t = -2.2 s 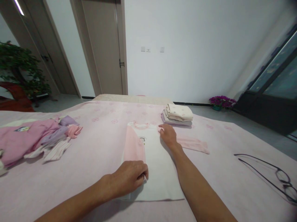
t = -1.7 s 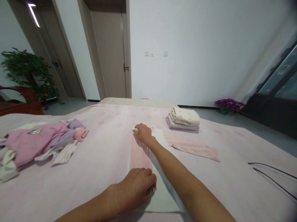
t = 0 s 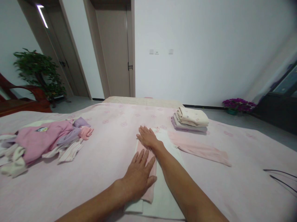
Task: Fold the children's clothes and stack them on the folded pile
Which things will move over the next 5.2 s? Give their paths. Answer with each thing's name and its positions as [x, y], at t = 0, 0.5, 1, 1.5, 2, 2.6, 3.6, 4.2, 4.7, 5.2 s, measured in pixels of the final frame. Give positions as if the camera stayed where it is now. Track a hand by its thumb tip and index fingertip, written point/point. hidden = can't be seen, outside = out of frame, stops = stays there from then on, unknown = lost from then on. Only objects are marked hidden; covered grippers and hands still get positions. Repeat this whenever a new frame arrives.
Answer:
left hand: [155, 177]/[155, 156] [153, 171]/[155, 160] [146, 141]/[146, 134] [144, 141]/[145, 134] [144, 140]/[145, 134] [144, 140]/[145, 134] [144, 140]/[145, 134] [144, 141]/[145, 134] [144, 140]/[143, 133] [149, 142]/[145, 148]
right hand: [138, 136]/[138, 129] [150, 130]/[147, 127] [159, 150]/[154, 147] [158, 149]/[154, 146] [154, 149]/[152, 148] [155, 149]/[155, 149] [155, 147]/[155, 151] [157, 148]/[161, 155] [155, 150]/[156, 148] [148, 153]/[145, 153]

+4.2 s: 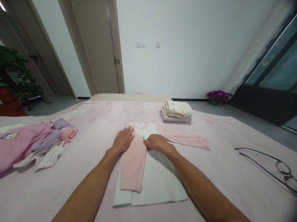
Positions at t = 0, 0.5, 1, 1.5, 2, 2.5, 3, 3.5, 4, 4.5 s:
left hand: [133, 136]/[133, 129] [133, 135]/[131, 128] [137, 136]/[133, 143] unknown
right hand: [145, 141]/[149, 147] [143, 143]/[145, 142] [135, 147]/[133, 147] [141, 143]/[136, 138] [144, 133]/[141, 133] [140, 143]/[138, 137] [140, 142]/[138, 137] [142, 145]/[138, 145] [142, 143]/[138, 141] [141, 138]/[141, 138]

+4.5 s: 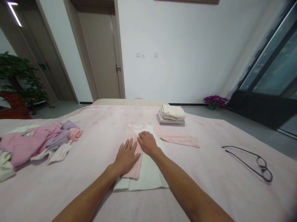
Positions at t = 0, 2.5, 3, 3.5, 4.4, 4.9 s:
right hand: [138, 138]/[139, 137] [164, 156]/[162, 148] [148, 154]/[146, 147] unknown

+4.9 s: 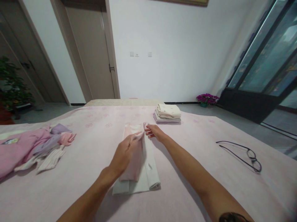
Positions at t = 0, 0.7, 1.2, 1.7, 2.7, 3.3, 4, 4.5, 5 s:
white child's shirt with pink sleeves: [138, 156] [137, 153] [138, 153] [138, 150] [136, 154] [137, 156] [139, 155] [141, 157] [138, 158]
left hand: [138, 139]/[144, 136] [157, 175]/[158, 174] [158, 177]/[160, 176] [147, 159]/[151, 162] [127, 167]/[130, 167] [130, 168]/[132, 167] [137, 168]/[136, 172] [139, 147]/[141, 146] [131, 144]/[134, 142]
right hand: [147, 125]/[145, 129] [146, 127]/[146, 129] [147, 127]/[145, 125] [147, 134]/[144, 130] [143, 168]/[141, 169] [149, 148]/[145, 148] [155, 144]/[150, 139] [153, 145]/[149, 139] [155, 147]/[149, 139]

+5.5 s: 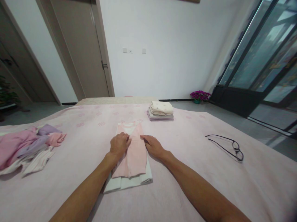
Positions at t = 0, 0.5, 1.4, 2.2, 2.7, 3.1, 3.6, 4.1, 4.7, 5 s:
white child's shirt with pink sleeves: [131, 154] [131, 154] [131, 154] [131, 156] [130, 148] [128, 154] [129, 153] [128, 154] [128, 145] [128, 146]
left hand: [130, 139]/[128, 139] [127, 137]/[127, 138] [139, 135]/[141, 128] [141, 139]/[143, 132] [132, 163]/[136, 163] [110, 159]/[115, 159] [110, 160]/[116, 161] [113, 161]/[119, 155] [111, 152]/[112, 157] [111, 153]/[110, 142]
right hand: [146, 143]/[140, 136] [146, 143]/[140, 140] [143, 149]/[139, 152] [144, 156]/[141, 159] [143, 150]/[139, 152] [149, 151]/[139, 152] [145, 154]/[136, 154] [144, 157]/[136, 153] [143, 145]/[140, 147] [146, 147]/[142, 135]

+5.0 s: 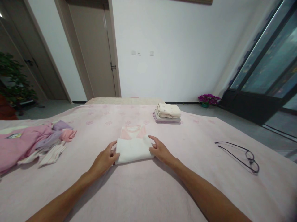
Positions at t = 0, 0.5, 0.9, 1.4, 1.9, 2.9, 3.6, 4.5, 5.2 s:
white child's shirt with pink sleeves: [134, 147] [134, 147] [135, 149] [133, 144] [135, 138] [133, 139] [145, 130] [172, 105] [171, 106]
left hand: [118, 152]/[117, 142] [120, 169]/[126, 150] [115, 162]/[127, 149] [116, 149]/[119, 148] [123, 131]/[120, 129] [124, 138]/[123, 138] [127, 131]/[128, 130] [129, 140]/[132, 137] [128, 139]/[132, 138]
right hand: [152, 149]/[148, 137] [149, 164]/[144, 148] [150, 154]/[146, 152] [151, 151]/[147, 149] [150, 139]/[151, 133] [145, 150]/[143, 137] [148, 129]/[146, 125] [169, 109]/[167, 103] [148, 134]/[147, 128]

